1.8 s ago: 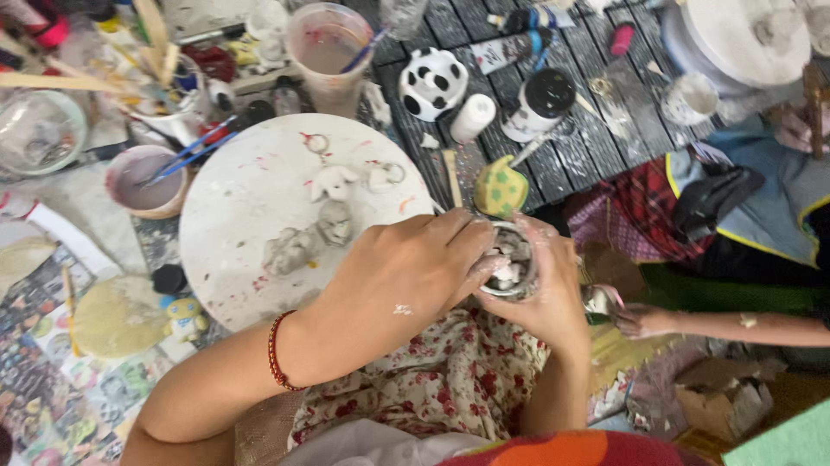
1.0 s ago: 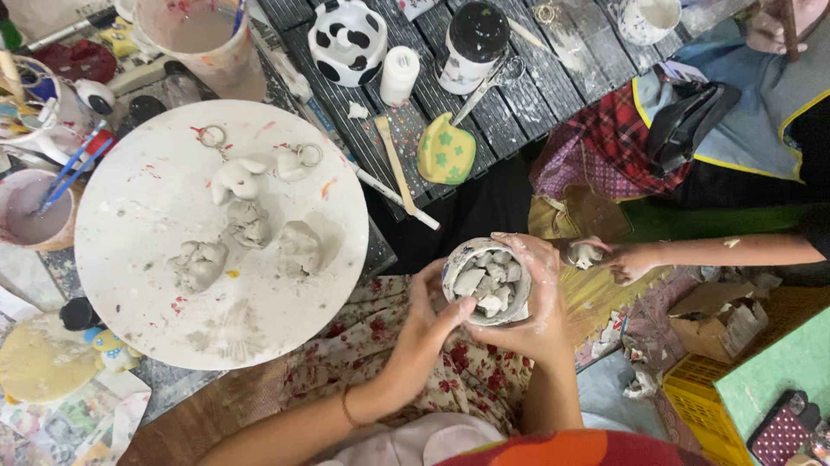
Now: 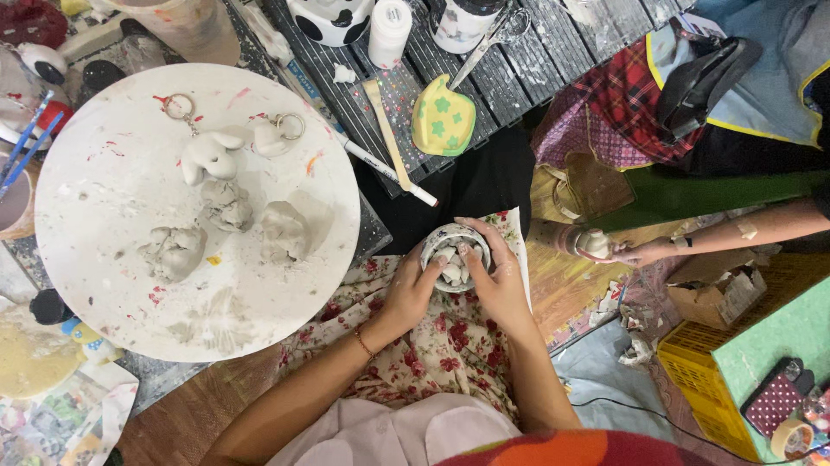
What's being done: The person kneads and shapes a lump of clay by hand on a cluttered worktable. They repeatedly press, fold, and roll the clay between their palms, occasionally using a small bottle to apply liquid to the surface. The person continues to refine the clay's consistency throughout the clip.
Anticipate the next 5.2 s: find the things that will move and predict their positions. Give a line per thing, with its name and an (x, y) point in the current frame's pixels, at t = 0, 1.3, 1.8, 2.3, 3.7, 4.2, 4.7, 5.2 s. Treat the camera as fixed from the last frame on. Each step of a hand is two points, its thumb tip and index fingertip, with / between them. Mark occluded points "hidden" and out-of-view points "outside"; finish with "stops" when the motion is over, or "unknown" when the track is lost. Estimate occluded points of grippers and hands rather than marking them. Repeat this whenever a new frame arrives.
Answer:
small cup of clay scraps: (455, 259) (455, 267) (453, 269) (453, 270) (428, 259) (430, 252) (437, 253) (442, 259)
wooden sculpting tool: (386, 135) (386, 135) (386, 135) (386, 135) (386, 135) (424, 146) (556, 252) (474, 246)
left hand: (438, 262)/(444, 251) (444, 260)/(445, 256) (442, 262)/(440, 265) (440, 261)/(440, 273) (386, 240)/(430, 236) (387, 241)/(431, 239) (403, 248)/(436, 235) (423, 260)/(432, 242)
right hand: (466, 249)/(462, 222) (459, 252)/(452, 225) (468, 251)/(465, 228) (467, 256)/(466, 241) (378, 162)/(394, 147) (451, 152)/(447, 152) (611, 250)/(586, 247) (581, 279)/(528, 287)

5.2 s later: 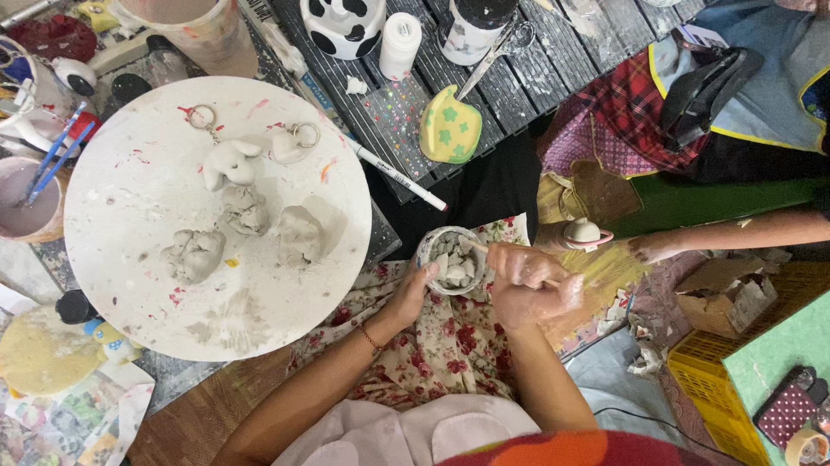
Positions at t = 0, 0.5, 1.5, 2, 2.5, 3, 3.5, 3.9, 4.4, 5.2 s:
small cup of clay scraps: (451, 261) (449, 270) (451, 281) (473, 271) (500, 260) (495, 261) (491, 257) stops
wooden sculpting tool: (482, 250) (470, 257) (457, 277) (489, 260) (515, 255) (506, 253) (499, 252) (500, 246) (487, 247) (498, 247)
left hand: (433, 262)/(442, 246) (434, 272)/(447, 242) (427, 262)/(457, 262) (452, 256)/(465, 233) (482, 238)/(501, 232) (478, 240)/(494, 230) (475, 233)/(492, 225) (470, 228)/(497, 229) (468, 233)/(495, 235) (467, 231)/(494, 236)
right hand: (588, 277)/(537, 286) (563, 285)/(519, 293) (519, 314)/(491, 316) (580, 303)/(538, 309) (594, 283)/(559, 293) (557, 283)/(526, 297) (578, 261)/(551, 283) (570, 274)/(540, 287) (543, 278)/(526, 291) (576, 280)/(549, 285)

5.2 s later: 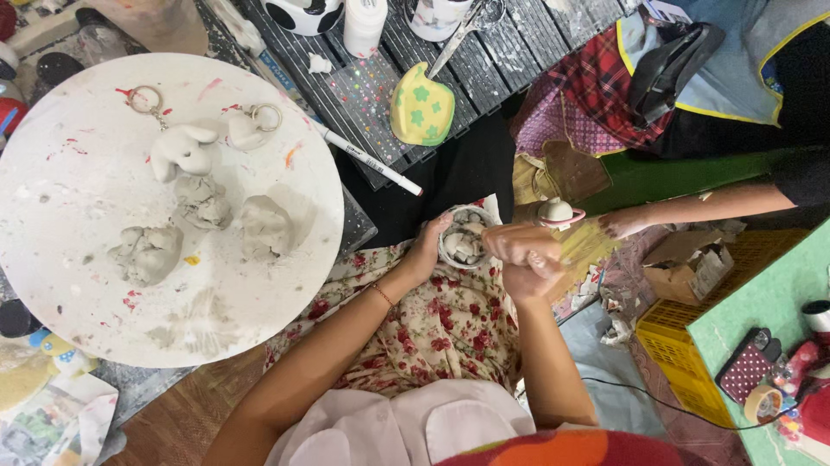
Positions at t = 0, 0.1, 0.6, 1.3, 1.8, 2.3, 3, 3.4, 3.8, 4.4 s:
small cup of clay scraps: (464, 238) (466, 241) (469, 242) (467, 240) (469, 245) (466, 235) (470, 239) (463, 256) (469, 253) (493, 60)
wooden sculpting tool: (476, 230) (476, 234) (476, 248) (462, 238) (477, 252) (489, 225) (495, 154) (499, 108) (504, 57) (504, 57)
left hand: (444, 216)/(471, 220) (449, 213)/(473, 216) (451, 220)/(471, 220) (443, 214)/(462, 204) (454, 228)/(457, 209) (444, 212)/(468, 214) (449, 218)/(462, 210) (449, 238)/(466, 224) (437, 221)/(468, 214) (461, 219)/(445, 246)
right hand: (556, 261)/(529, 267) (524, 247)/(518, 260) (550, 266)/(540, 277) (518, 260)/(498, 277) (568, 251)/(528, 269) (548, 266)/(526, 275) (495, 266)/(488, 277) (499, 262)/(489, 274) (436, 297)/(466, 231) (457, 72)/(518, 26)

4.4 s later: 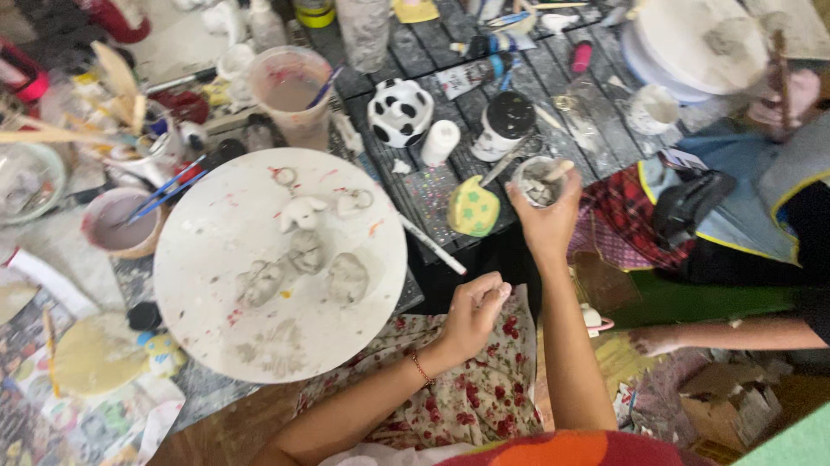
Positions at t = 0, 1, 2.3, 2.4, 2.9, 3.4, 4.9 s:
large gray clay lump: (346, 278) (342, 282) (420, 203) (412, 211) (420, 230) (425, 228) (426, 244)
left hand: (508, 285)/(492, 305) (254, 283)/(225, 256) (304, 268)/(306, 235) (316, 262)/(317, 236) (356, 300)/(356, 265) (366, 309)/(355, 282) (369, 313)/(384, 276)
right hand: (512, 187)/(556, 165) (267, 365)/(284, 282) (431, 208)/(390, 210) (409, 216)/(386, 212) (434, 230)/(407, 234) (438, 251)/(421, 217) (408, 296)/(410, 243)

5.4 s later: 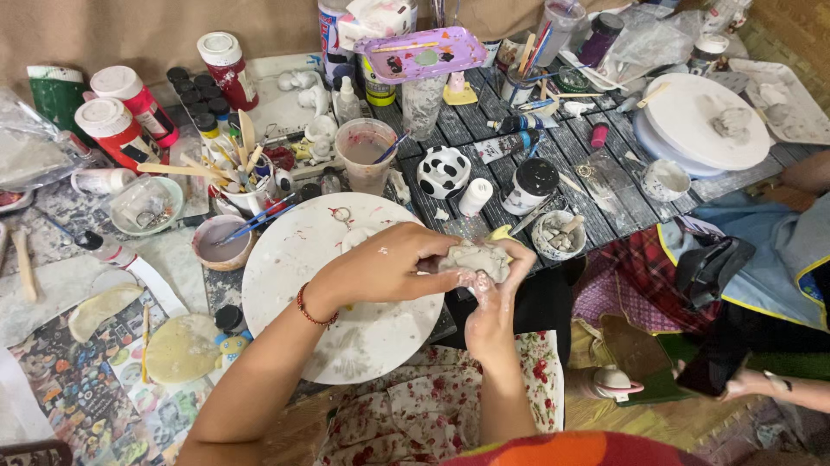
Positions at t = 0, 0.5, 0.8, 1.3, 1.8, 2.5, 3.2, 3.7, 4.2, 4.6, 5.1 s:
large gray clay lump: (477, 263) (489, 291) (497, 294) (433, 265) (335, 184) (369, 203) (439, 253) (480, 286) (416, 228) (339, 174) (366, 191)
cracked gray clay lump: hidden (328, 292) (328, 292) (328, 292) (328, 292) (451, 254) hidden hidden hidden hidden hidden
small rough gray clay lump: hidden (360, 268) (360, 268) (360, 268) (360, 268) (360, 268) (360, 268) (360, 268) (360, 268) (360, 268) (376, 260)
left hand: (458, 283)/(470, 254) (466, 308)/(489, 282) (477, 309)/(485, 291) (426, 300)/(444, 241) (345, 212)/(352, 162) (375, 213)/(371, 200) (444, 285)/(434, 243) (470, 325)/(479, 257) (403, 251)/(406, 216) (328, 194)/(332, 153) (321, 181)/(354, 156)
right hand: (483, 277)/(484, 254) (491, 297)/(478, 284) (485, 291)/(492, 277) (454, 279)/(462, 244) (305, 328)/(300, 279) (432, 261)/(451, 235) (458, 273)/(492, 237) (477, 302)/(475, 258) (416, 235)/(412, 218) (360, 277)/(361, 242) (342, 287)/(344, 265)

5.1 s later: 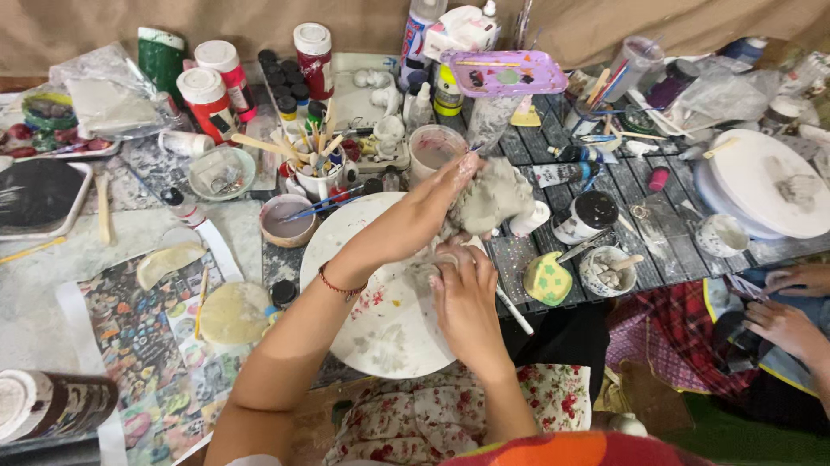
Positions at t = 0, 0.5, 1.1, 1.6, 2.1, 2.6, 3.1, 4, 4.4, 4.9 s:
large gray clay lump: (490, 197) (515, 218) (544, 238) (539, 229) (519, 206) (465, 194) (392, 170) (492, 185) (538, 183) (436, 183)
left hand: (458, 181)/(479, 162) (519, 240)/(512, 200) (542, 263)/(543, 226) (519, 244)/(527, 213) (501, 201)/(522, 193) (460, 204)/(479, 135) (395, 149)/(406, 129) (437, 163)/(474, 133) (401, 124)/(431, 118) (398, 113)/(464, 134)
right hand: (434, 282)/(438, 263) (549, 230)/(556, 206) (540, 243)/(526, 238) (544, 224)/(530, 210) (576, 179)/(551, 117) (503, 146)/(554, 82) (404, 142)/(428, 74) (472, 179)/(494, 141) (546, 139)/(534, 163) (406, 224)/(431, 153)

